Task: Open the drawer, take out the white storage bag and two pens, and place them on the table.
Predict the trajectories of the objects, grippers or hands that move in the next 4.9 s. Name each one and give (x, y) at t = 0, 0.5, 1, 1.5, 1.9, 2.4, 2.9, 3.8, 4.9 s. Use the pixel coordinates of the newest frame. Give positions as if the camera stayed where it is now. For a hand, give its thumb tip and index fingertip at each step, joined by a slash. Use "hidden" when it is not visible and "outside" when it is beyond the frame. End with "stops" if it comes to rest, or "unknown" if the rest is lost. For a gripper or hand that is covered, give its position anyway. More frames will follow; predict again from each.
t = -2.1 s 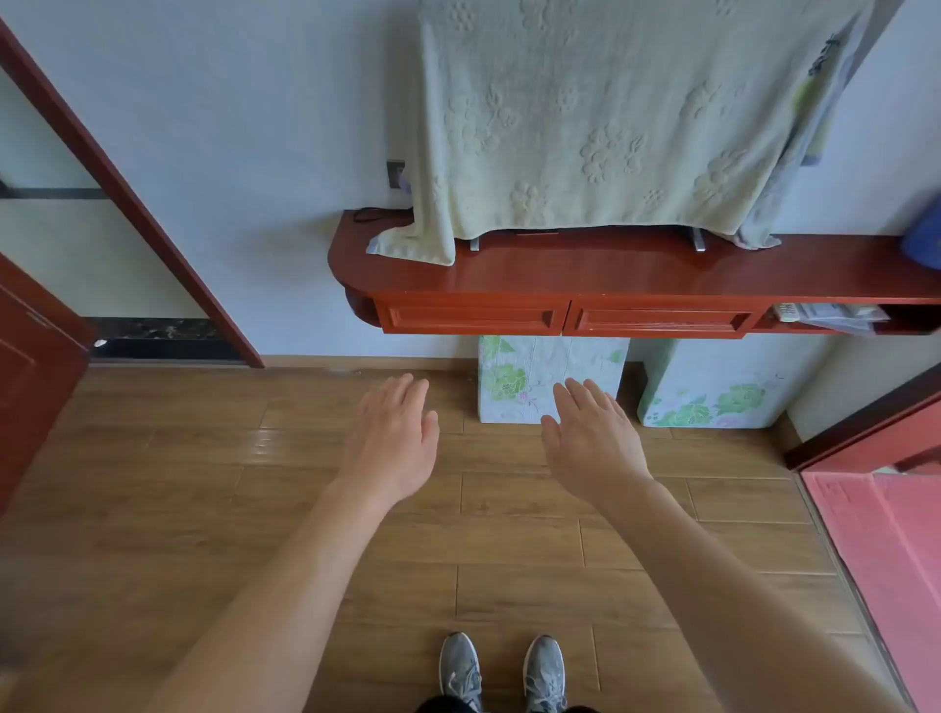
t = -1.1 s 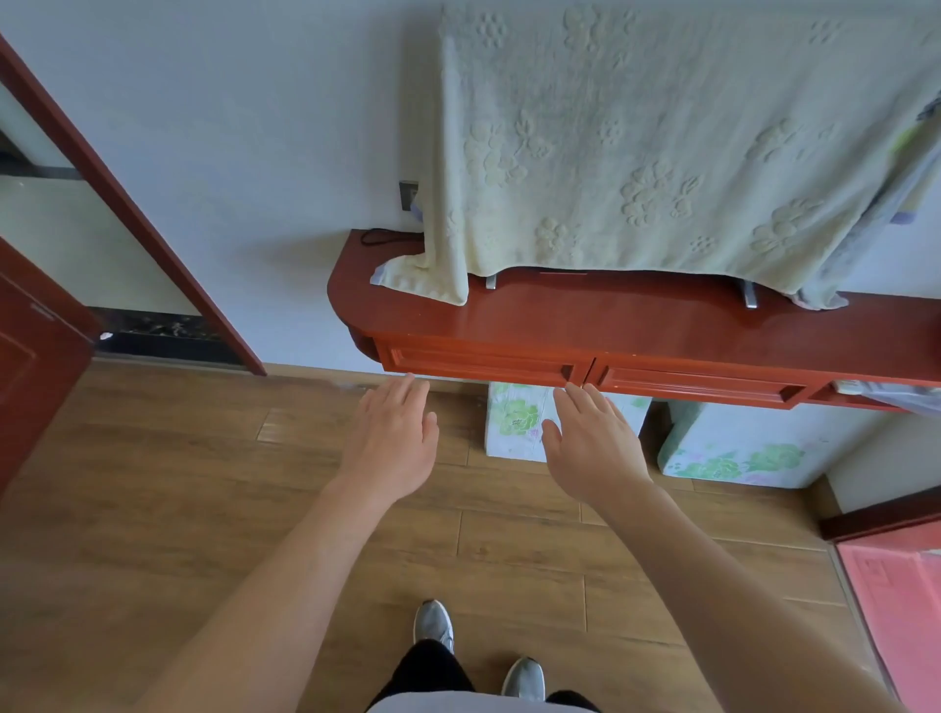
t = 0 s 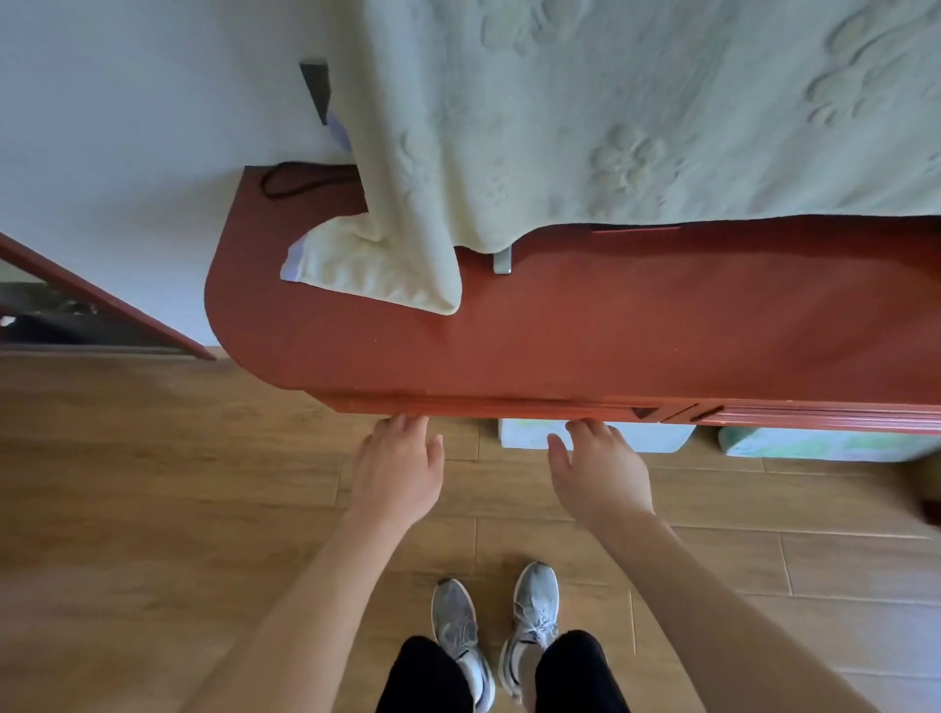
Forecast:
red wooden drawer: (497, 407) (495, 410) (504, 426) (502, 520) (499, 546) (494, 552) stops
left hand: (437, 435)/(425, 423) (427, 405)/(414, 422) (429, 443)/(416, 449) (424, 539)/(410, 545) (422, 563)/(412, 558) (409, 608)/(390, 576) (389, 650)/(371, 580) (408, 458)/(396, 415) (422, 453)/(392, 420)
right hand: (557, 435)/(570, 433) (558, 413)/(553, 425) (553, 446)/(553, 452) (557, 543)/(560, 550) (557, 567)/(561, 567) (548, 614)/(559, 582) (584, 674)/(582, 632) (549, 422)/(559, 375) (552, 392)/(560, 353)

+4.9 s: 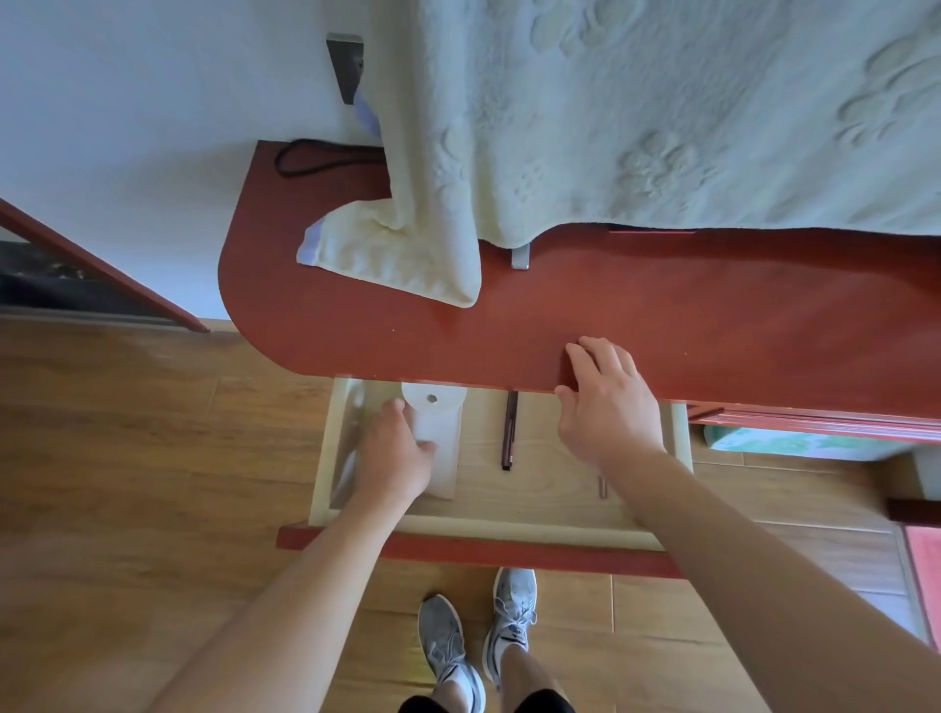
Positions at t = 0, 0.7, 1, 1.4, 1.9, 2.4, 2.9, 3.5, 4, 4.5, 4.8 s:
white storage pouch with snap flap: (435, 438) (428, 455) (426, 437) (477, 350) (460, 317) (462, 306) (460, 297) stops
thin white pen: (601, 484) (601, 484) (601, 484) (601, 484) (601, 484) (601, 484) (601, 484) (601, 484) (601, 484) (605, 430) (597, 429)
left hand: (432, 441)/(403, 407) (430, 451)/(397, 431) (424, 433)/(393, 396) (474, 353)/(442, 322) (455, 328)/(424, 292) (478, 345)/(448, 291) (478, 334)/(449, 282) (464, 375)/(437, 320) (516, 443)/(499, 397) (524, 439)/(515, 397) (513, 436)/(514, 395)
right hand: (566, 388)/(574, 350) (564, 382)/(573, 344) (564, 381)/(574, 346) (564, 382)/(575, 341) (564, 391)/(573, 352) (565, 397)/(575, 356) (563, 395)/(574, 353) (576, 401)/(581, 361) (599, 459)/(613, 449) (593, 450)/(600, 421) (599, 447)/(596, 429)

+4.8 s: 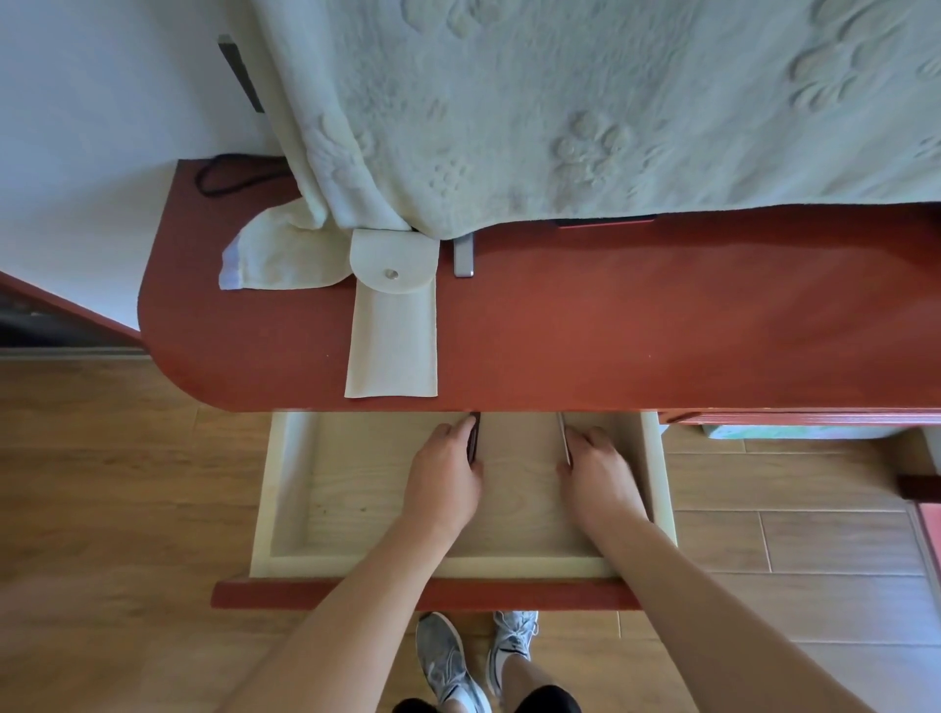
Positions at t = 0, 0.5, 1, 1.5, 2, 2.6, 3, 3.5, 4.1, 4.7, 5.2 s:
red wooden drawer: (463, 576) (463, 576) (463, 576) (463, 576) (463, 576) (463, 576) (463, 576) (463, 576) (463, 576) (467, 535) (457, 492)
dark brown pen: (473, 440) (458, 448) (431, 486) (463, 405) (502, 312) (505, 302) (509, 314) stops
thin white pen: (566, 441) (559, 468) (552, 552) (593, 431) (585, 300) (575, 297) (574, 321) stops
left hand: (475, 457)/(474, 412) (461, 477)/(463, 441) (442, 524)/(432, 455) (469, 438)/(465, 374) (519, 338)/(500, 282) (521, 325)/(501, 274) (506, 339)/(486, 289) (398, 438)/(400, 376) (372, 612)/(364, 540) (360, 558)/(362, 527) (373, 495)/(311, 386)
right hand: (570, 461)/(567, 441) (563, 476)/(560, 472) (569, 527)/(569, 539) (603, 453)/(602, 465) (586, 343)/(587, 346) (569, 328)/(571, 321) (575, 356)/(583, 321) (579, 457)/(577, 408) (553, 622)/(548, 578) (563, 571)/(543, 550) (546, 497)/(526, 396)

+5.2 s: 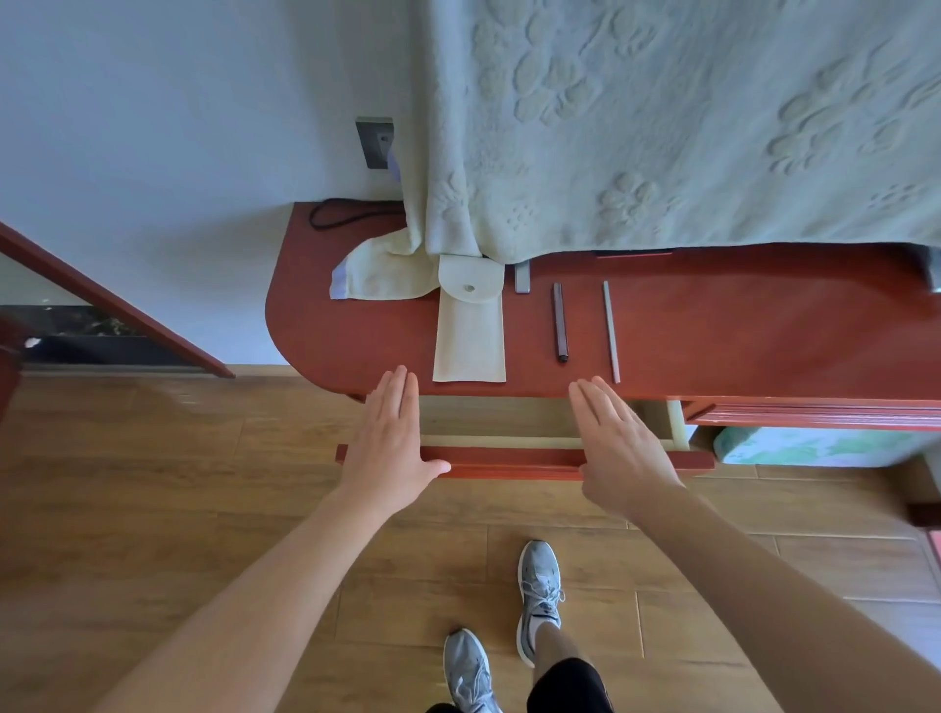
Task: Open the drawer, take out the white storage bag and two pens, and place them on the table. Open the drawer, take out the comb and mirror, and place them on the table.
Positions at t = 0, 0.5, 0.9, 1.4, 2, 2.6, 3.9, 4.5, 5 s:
red wooden drawer: (522, 457) (521, 448) (523, 427) (519, 416) (516, 412) (501, 410) stops
left hand: (453, 459)/(410, 369) (455, 445)/(412, 369) (448, 431)/(411, 388) (429, 411)/(410, 393) (428, 405)/(419, 392) (423, 423)/(413, 373) (771, 399)/(738, 337) outside outside
right hand: (593, 463)/(578, 380) (572, 443)/(565, 375) (585, 434)/(572, 395) (581, 412)/(571, 392) (578, 402)/(569, 389) (549, 433)/(561, 386) outside outside outside

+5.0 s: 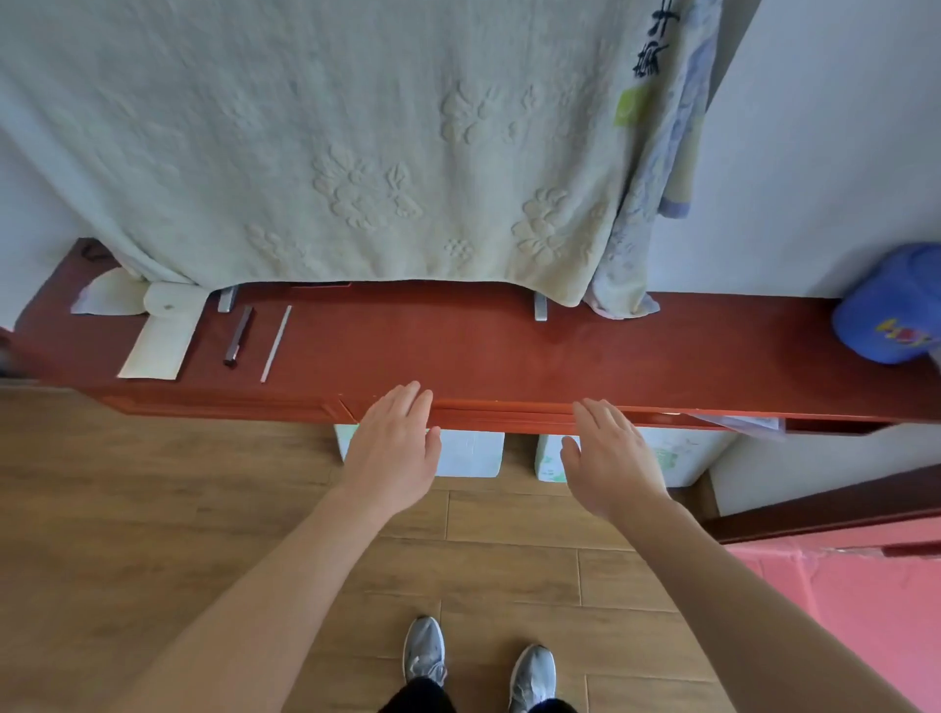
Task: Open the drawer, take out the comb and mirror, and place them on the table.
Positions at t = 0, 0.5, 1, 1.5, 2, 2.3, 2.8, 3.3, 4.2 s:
red wooden drawer: (503, 420) (503, 420) (503, 420) (487, 426) (487, 423) (485, 456) (483, 516) stops
left hand: (434, 423)/(426, 386) (451, 451)/(439, 442) (454, 421)/(431, 455) (457, 419)/(436, 433) (457, 429)/(441, 437) (454, 471)/(435, 480) (450, 536)/(430, 541) (447, 554)/(412, 538) (422, 561)/(409, 519)
right hand: (570, 434)/(576, 418) (545, 452)/(551, 442) (532, 426)/(541, 454) (529, 428)/(526, 433) (529, 435)/(528, 442) (529, 477)/(529, 484) (532, 541)/(530, 547) (526, 556)/(537, 548) (554, 581)/(552, 535)

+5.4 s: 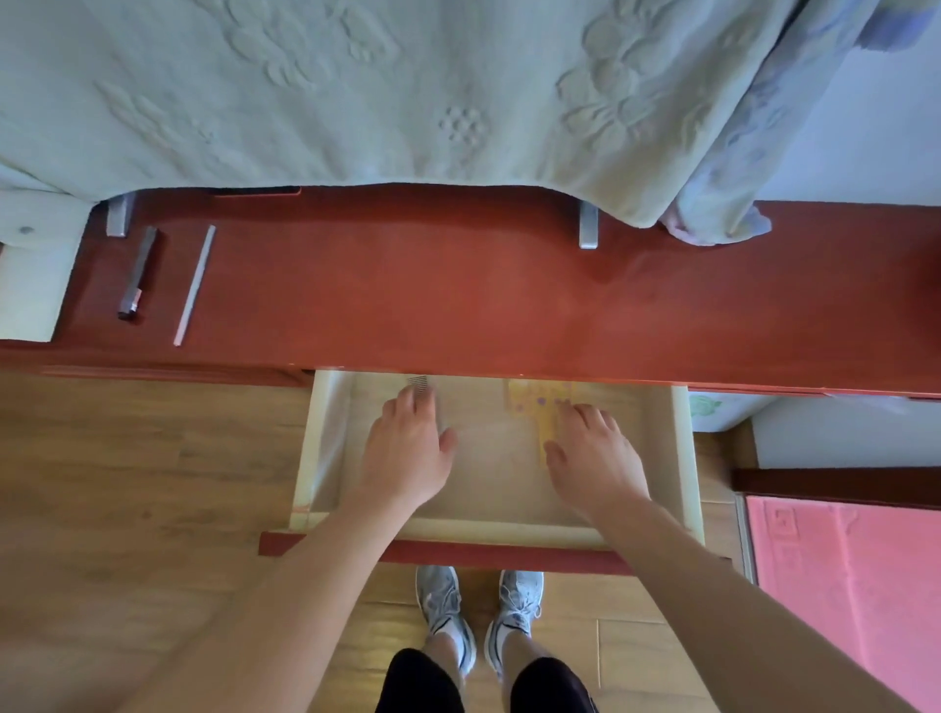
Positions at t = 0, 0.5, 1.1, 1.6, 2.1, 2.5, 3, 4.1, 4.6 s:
cream comb: (421, 387) (425, 397) (428, 410) (431, 409) (412, 431) (417, 434) (415, 358) (445, 294) (448, 288)
yellow hand mirror: (540, 400) (540, 404) (548, 405) (535, 418) (533, 453) (541, 471) (545, 365) (526, 268) (522, 262)
left hand: (452, 425)/(428, 391) (444, 430)/(432, 385) (421, 440)/(427, 399) (429, 449)/(428, 423) (396, 487)/(399, 468) (394, 503)/(396, 495) (390, 415)/(394, 406) (450, 308)/(434, 284) (460, 300)/(436, 272)
right hand: (553, 440)/(564, 402) (541, 445)/(561, 410) (560, 445)/(566, 406) (570, 462)/(575, 468) (571, 501)/(580, 523) (588, 549)/(604, 576) (589, 432)/(601, 459) (550, 336)/(558, 347) (529, 330)/(537, 334)

